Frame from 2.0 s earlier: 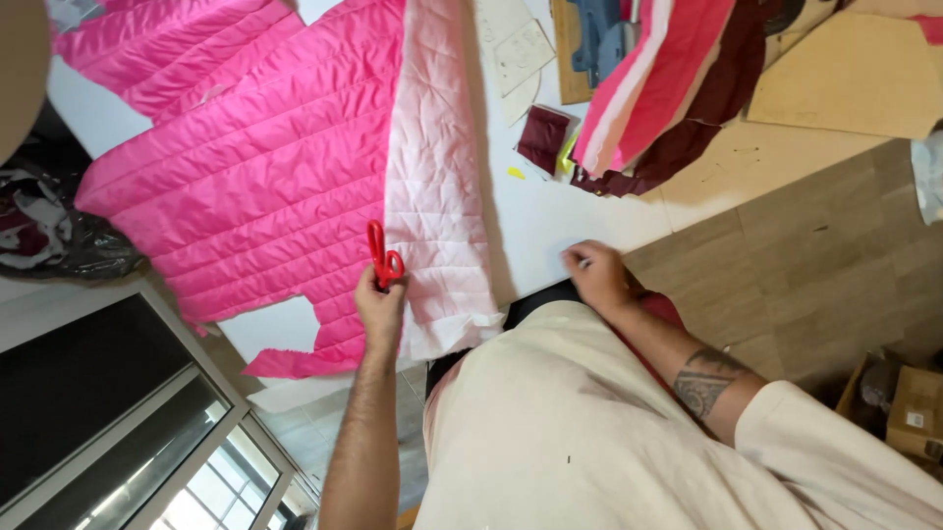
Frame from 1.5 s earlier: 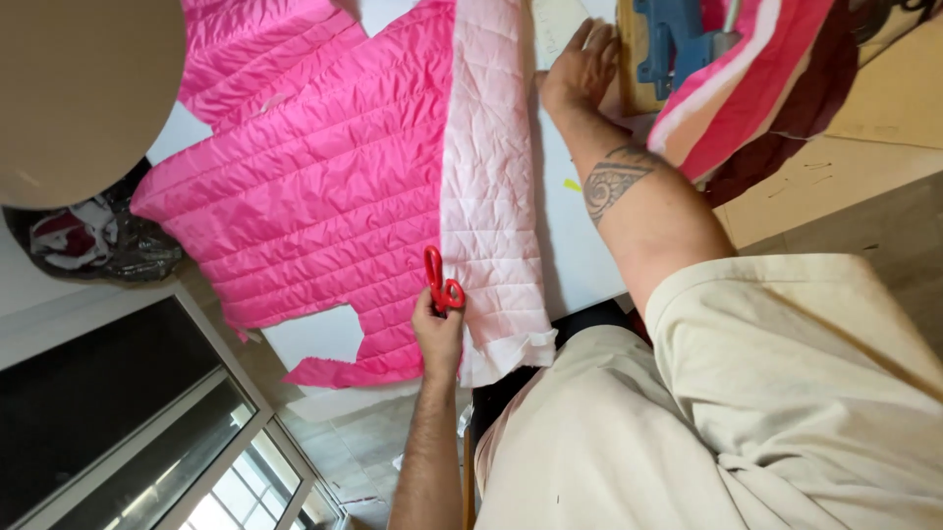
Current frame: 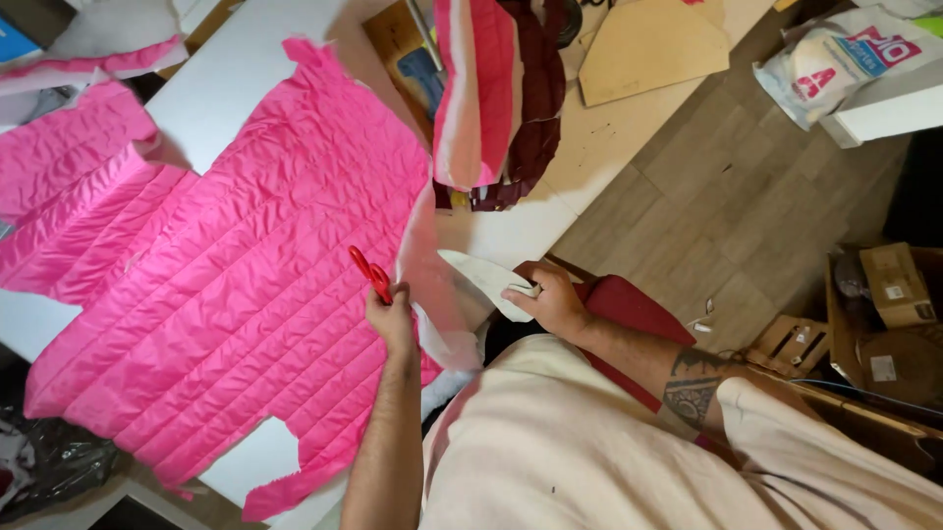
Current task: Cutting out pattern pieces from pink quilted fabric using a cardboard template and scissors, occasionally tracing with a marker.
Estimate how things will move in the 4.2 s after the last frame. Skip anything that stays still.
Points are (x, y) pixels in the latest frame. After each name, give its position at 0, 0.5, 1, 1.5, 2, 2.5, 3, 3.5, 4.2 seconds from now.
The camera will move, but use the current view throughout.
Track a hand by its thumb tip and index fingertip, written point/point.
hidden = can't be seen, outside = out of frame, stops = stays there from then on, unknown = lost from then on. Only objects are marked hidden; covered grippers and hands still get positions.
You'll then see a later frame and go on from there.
pink quilted fabric: (236, 280) (268, 279) (318, 269) (323, 268) (330, 258) (332, 265) (336, 252) (326, 287) (295, 270)
red-handled scissors: (377, 283) (364, 299) (360, 328) (420, 410) (412, 441) (320, 476) (342, 513) (403, 427) (576, 246)
semicircular cardboard template: (486, 280) (526, 254) (561, 284) (486, 299) (345, 393) (358, 420) stops
small polygonal cardboard template: (508, 290) (541, 265) (578, 285) (512, 298) (355, 370) (362, 384) (341, 325) stops
left hand: (403, 287)/(395, 291) (374, 322)/(347, 302) (378, 346)/(330, 317) (415, 435)/(397, 413) (416, 465)/(394, 449) (332, 467)/(329, 484) (356, 499)/(354, 500) (403, 454)/(385, 445) (435, 391)/(412, 374)
right hand: (503, 289)/(510, 283) (534, 278)/(547, 265) (572, 308)/(587, 293) (496, 325)/(502, 304) (355, 390)/(343, 377) (356, 411)/(336, 393) (349, 373)/(330, 361) (386, 417)/(368, 404) (580, 266)/(584, 238)

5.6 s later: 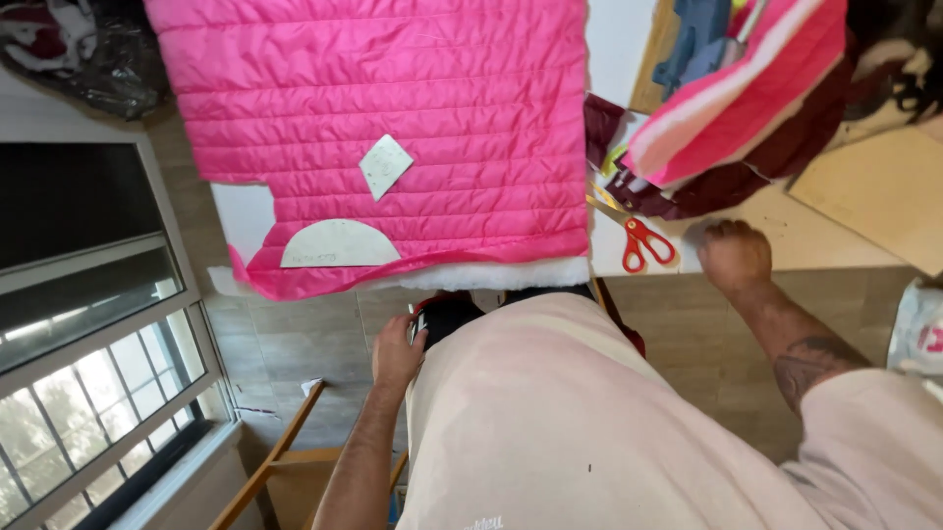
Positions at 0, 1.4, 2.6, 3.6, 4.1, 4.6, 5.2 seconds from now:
pink quilted fabric: (383, 81) (383, 81) (383, 81) (383, 81) (383, 81) (377, 86) (359, 138)
semicircular cardboard template: (339, 244) (339, 244) (371, 256) (306, 244) (365, 248) (539, 153) (449, 208)
small polygonal cardboard template: (385, 165) (385, 165) (387, 194) (359, 250) (392, 241) (547, 164) (460, 209)
left hand: (426, 330)/(415, 316) (340, 297)/(329, 273) (337, 260)/(333, 258) (293, 257)/(288, 258) (353, 243)/(349, 241) (355, 225)/(352, 222) (346, 284)/(344, 278)
right hand: (703, 247)/(711, 246) (345, 272)/(342, 271) (388, 176)/(386, 171) (375, 245)/(378, 234) (395, 259)/(397, 253) (553, 176)/(564, 166) (472, 210)/(480, 197)

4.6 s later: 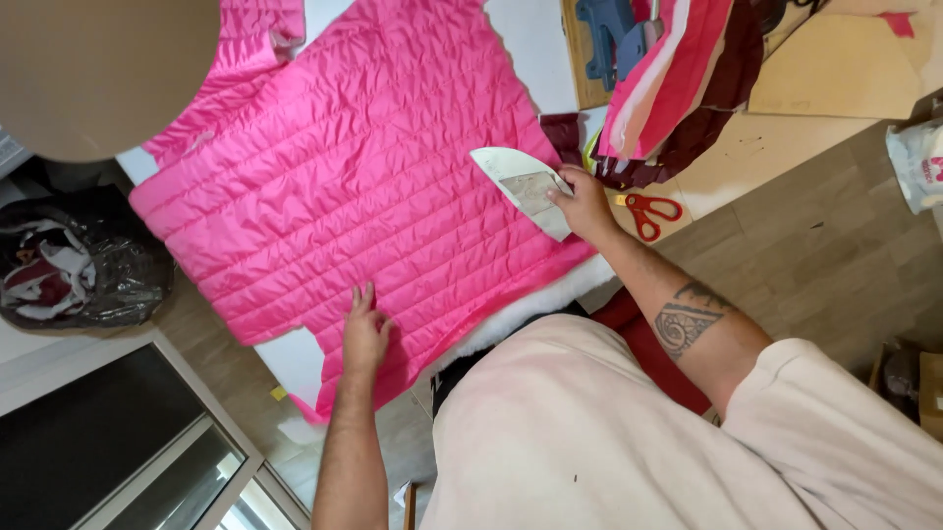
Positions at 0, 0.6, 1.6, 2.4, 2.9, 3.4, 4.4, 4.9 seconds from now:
pink quilted fabric: (354, 199) (356, 250) (350, 311) (343, 337) (324, 339) (303, 322) (322, 330) (335, 299)
semicircular cardboard template: (519, 184) (464, 269) (473, 324) (514, 210) (491, 199) (488, 286) (333, 260) (344, 259)
small polygonal cardboard template: (530, 190) (473, 266) (492, 322) (527, 202) (512, 198) (506, 277) (369, 270) (510, 186)
left hand: (391, 323)/(387, 322) (405, 380)/(401, 376) (369, 414)/(367, 402) (370, 363)/(374, 356) (384, 397)/(389, 386) (386, 379)/(386, 378) (309, 432)/(312, 421) (319, 411)/(320, 398)
right hand: (541, 197)/(545, 184) (486, 259)/(487, 245) (495, 325)/(499, 312) (536, 204)/(538, 192) (517, 198)/(515, 181) (511, 285)/(507, 274) (360, 285)/(368, 283) (391, 260)/(414, 237)

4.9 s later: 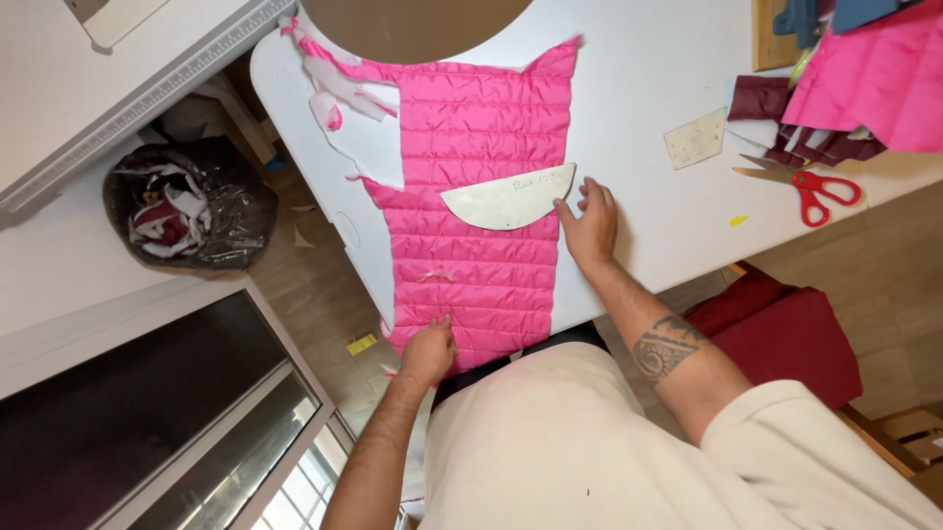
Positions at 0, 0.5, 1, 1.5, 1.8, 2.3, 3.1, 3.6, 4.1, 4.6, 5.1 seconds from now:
pink quilted fabric: (474, 243) (487, 258) (487, 258) (487, 258) (487, 258) (487, 258) (487, 258) (487, 258) (487, 258) (487, 258) (471, 253)
semicircular cardboard template: (508, 199) (505, 195) (540, 131) (494, 151) (462, 164) stops
metal sewing pin: hidden hidden hidden hidden (484, 213) (495, 178) (473, 181) (461, 183) (440, 164) stops
left hand: (455, 350)/(453, 339) (455, 263)/(453, 262) (454, 233)/(452, 235) (454, 233)/(449, 237) (481, 211)/(479, 210) (493, 180)/(494, 182) (455, 190)/(427, 148) (434, 202)/(392, 177) (416, 176)/(369, 151) (394, 170)/(357, 159) (413, 156)/(350, 132)
right hand: (559, 204)/(587, 182) (563, 176)/(568, 167) (562, 107)/(562, 101) (574, 105)/(566, 86) (492, 213)/(492, 199) (498, 180)/(498, 174) (473, 161)/(476, 163) (464, 181)/(467, 183) (449, 163)/(448, 165) stops

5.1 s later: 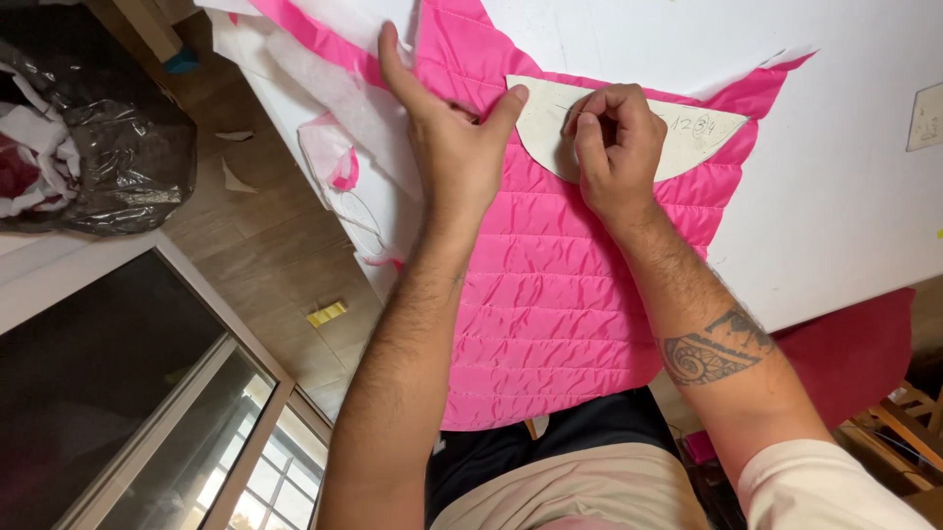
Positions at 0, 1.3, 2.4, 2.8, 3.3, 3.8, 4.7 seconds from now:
pink quilted fabric: (560, 265) (554, 255) (566, 266) (567, 264) (559, 263) (559, 268) (608, 323)
semicircular cardboard template: (631, 132) (631, 132) (641, 131) (641, 129) (644, 127) (649, 133) (636, 151)
metal sewing pin: (569, 113) (556, 119) (546, 110) (544, 109) (545, 109) (539, 109) hidden
left hand: (511, 98)/(387, 29) (444, 165)/(400, 122) (530, 104)/(476, 90) (533, 106)/(482, 102) (526, 108)/(481, 127) (532, 126)/(502, 124) (565, 168)/(495, 120)
right hand: (591, 113)/(588, 118) (576, 116)/(575, 121) (567, 110)/(569, 121) (564, 108)/(563, 119) (566, 109)/(561, 111) (551, 106)/(553, 103) (658, 203)/(711, 156)

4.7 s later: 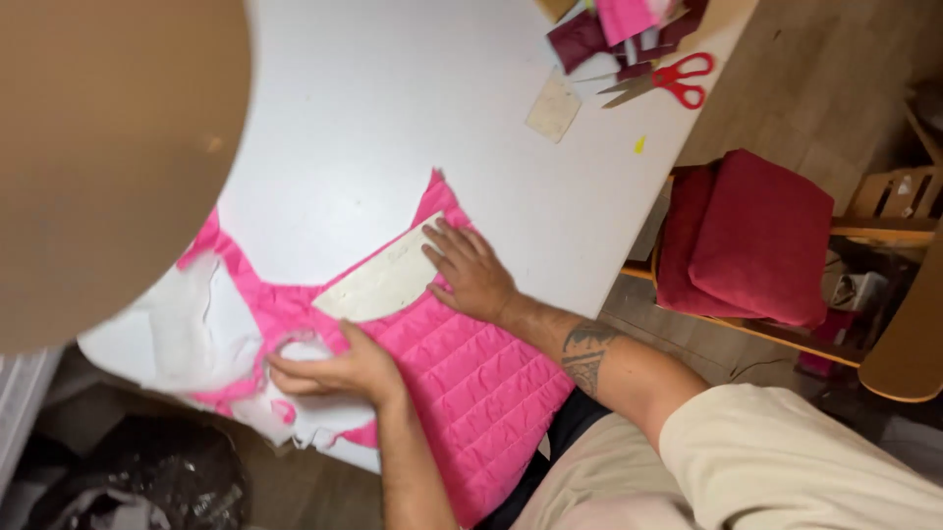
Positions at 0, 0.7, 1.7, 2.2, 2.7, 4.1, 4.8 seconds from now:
pink quilted fabric: (457, 368) (458, 365) (472, 327) (475, 318) (460, 301) (468, 342) (470, 338)
semicircular cardboard template: (383, 277) (405, 273) (414, 264) (409, 268) (403, 261) (419, 271) (417, 266)
left hand: (349, 318)/(279, 337) (411, 226)/(403, 227) (427, 225)/(409, 207) (426, 230)/(406, 209) (402, 243)/(391, 220) (433, 227)/(415, 210) (425, 232)/(423, 199)
right hand: (427, 284)/(421, 247) (441, 264)/(442, 233) (664, 95)/(663, 93) unknown

